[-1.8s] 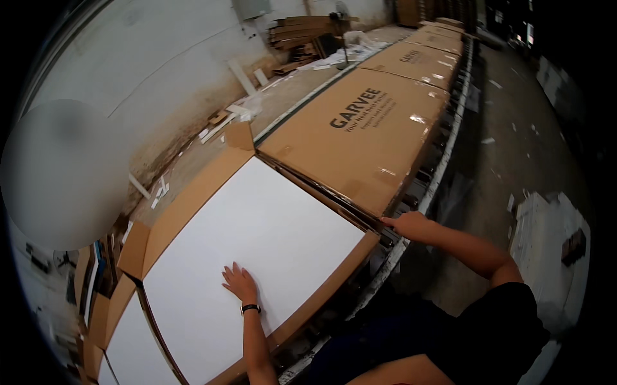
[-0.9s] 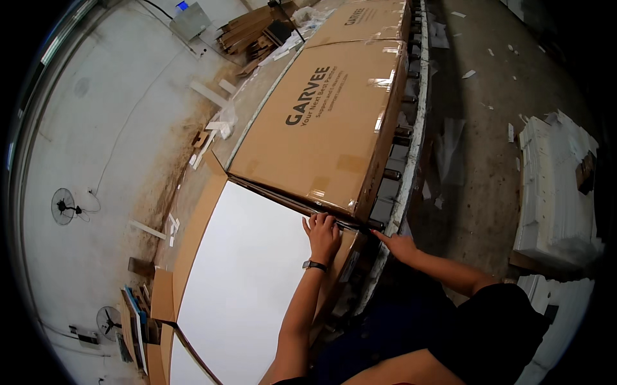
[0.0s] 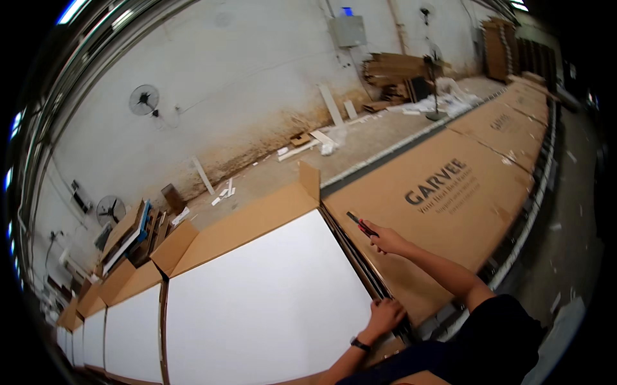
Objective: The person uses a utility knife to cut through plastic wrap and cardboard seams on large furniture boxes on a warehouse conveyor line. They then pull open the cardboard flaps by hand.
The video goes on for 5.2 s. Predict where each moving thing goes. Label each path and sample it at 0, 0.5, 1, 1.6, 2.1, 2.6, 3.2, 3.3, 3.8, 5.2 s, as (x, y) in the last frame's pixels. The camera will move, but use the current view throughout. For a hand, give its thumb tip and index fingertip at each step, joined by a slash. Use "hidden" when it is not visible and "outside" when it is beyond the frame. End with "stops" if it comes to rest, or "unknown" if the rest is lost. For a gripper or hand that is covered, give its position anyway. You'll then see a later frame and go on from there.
red and black utility knife: (362, 225) hidden hidden (332, 210) (349, 231) (518, 307) (522, 236) (523, 222) (526, 199) (413, 339)
left hand: (402, 311)/(399, 311) (411, 314)/(408, 318) (415, 317)/(412, 320) (412, 311)/(410, 315) (410, 310)/(404, 313) (412, 317)/(407, 316) (394, 306)/(390, 309) (379, 304)/(377, 305) (374, 309)/(372, 308) (388, 298)/(389, 295)
right hand: (373, 238)/(364, 221) (329, 216)/(331, 214) (330, 209)/(330, 201) (313, 192)/(315, 193) (358, 236)/(350, 228) (522, 306)/(516, 305) (522, 240)/(520, 239) (524, 221)/(522, 221) (526, 195)/(524, 192) (409, 352)/(422, 333)

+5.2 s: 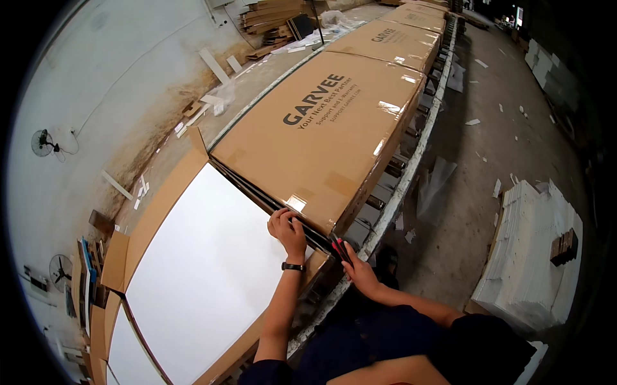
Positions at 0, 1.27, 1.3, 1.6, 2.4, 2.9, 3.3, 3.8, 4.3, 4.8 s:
red and black utility knife: (340, 250) (357, 263) (355, 262) (350, 257) (359, 268) (347, 261) (397, 204) (414, 252) (488, 191) (483, 180)
GARVEE cardboard box with hinged lid: (320, 130) (320, 130) (320, 130) (320, 130) (320, 130) (320, 130) (320, 130) (327, 122) (329, 121) (337, 107)
left hand: (293, 219)/(294, 216) (293, 220)/(293, 217) (292, 220)/(293, 217) (292, 218)/(293, 215) (288, 219)/(290, 216) (288, 219)/(291, 216) (283, 221)/(285, 218) (345, 226)/(345, 213) (343, 201)/(343, 189) (337, 191)/(334, 171)
right hand: (343, 265)/(346, 242) (363, 278)/(361, 257) (361, 277)/(360, 255) (356, 274)/(352, 254) (362, 264)/(355, 269) (353, 256)/(356, 262) (407, 211)/(408, 229) (414, 244)/(411, 244) (491, 190)/(487, 189) (486, 177)/(482, 172)

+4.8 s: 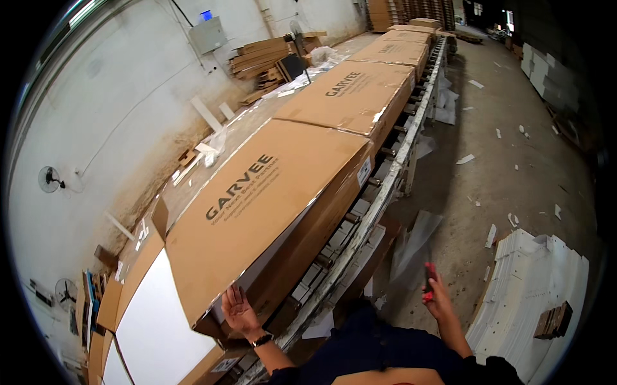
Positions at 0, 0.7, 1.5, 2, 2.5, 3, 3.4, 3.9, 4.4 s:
red and black utility knife: (429, 281) (371, 172) (373, 94) (285, 118) (284, 122) (283, 126) (300, 128) (325, 132) (376, 139)
GARVEE cardboard box with hinged lid: (258, 202) (270, 193) (271, 181) (269, 175) (267, 182) (270, 181) (270, 183) (271, 186) (275, 190)
left hand: (222, 309)/(222, 291) (291, 230)/(294, 218) (295, 238)/(291, 240) (296, 241)/(289, 248) (302, 242)/(293, 256) (302, 237)/(294, 250) (300, 243)/(293, 254) (299, 231)/(294, 254) (297, 232)/(287, 251)
right hand: (431, 280)/(433, 268) (385, 180)/(369, 173) (379, 100)/(374, 90) (287, 117)/(284, 120) (282, 126)/(284, 129) (281, 128)/(284, 128) (286, 132)/(288, 133) (328, 130)/(328, 134) (385, 140)/(373, 137)

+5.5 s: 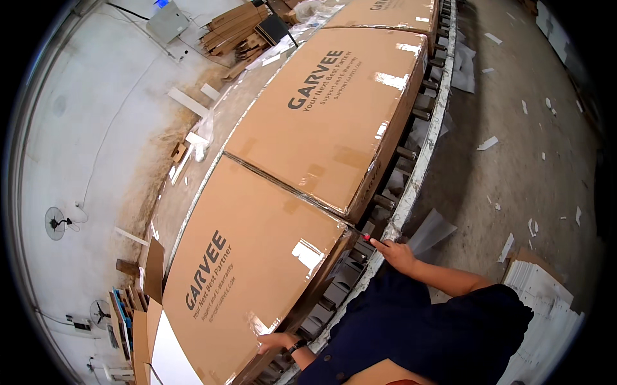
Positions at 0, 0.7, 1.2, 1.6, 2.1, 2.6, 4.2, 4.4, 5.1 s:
red and black utility knife: (371, 240) (383, 250) (383, 250) (374, 247) (409, 157) (392, 200) (423, 163) (392, 150) (357, 142)
GARVEE cardboard box with hinged lid: (246, 269) (248, 269) (245, 269) (245, 270) (246, 267) (245, 260) (191, 243) (148, 200) (144, 193)
left hand: (257, 336)/(257, 340) (257, 337)/(259, 343) (257, 337)/(259, 344) (257, 337)/(258, 344) (255, 337)/(258, 339) (246, 356)/(241, 342) (163, 314)/(151, 311) (149, 251)/(130, 250) (179, 214)/(170, 211)
right hand: (385, 251)/(373, 239) (387, 247)/(381, 243) (386, 247)/(383, 247) (378, 244)/(380, 251) (419, 158)/(406, 152) (394, 213)/(392, 188) (417, 176)/(423, 154) (385, 164)/(394, 143) (353, 156)/(358, 141)

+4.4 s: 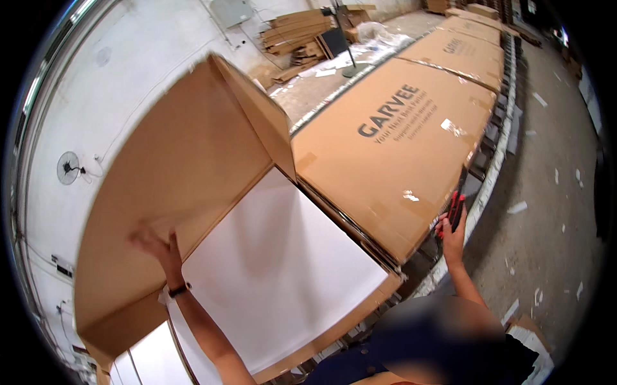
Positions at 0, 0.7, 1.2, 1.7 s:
red and black utility knife: (455, 207) (421, 188) (321, 172) (298, 150)
GARVEE cardboard box with hinged lid: (178, 188) (171, 173) (159, 179) (159, 179)
left hand: (163, 242)/(140, 235) (202, 206)/(193, 200) (239, 239)/(233, 233) (236, 237)/(232, 234)
right hand: (445, 220)/(458, 200) (413, 202)/(421, 187) (325, 174)/(320, 165) (291, 150)/(292, 152)

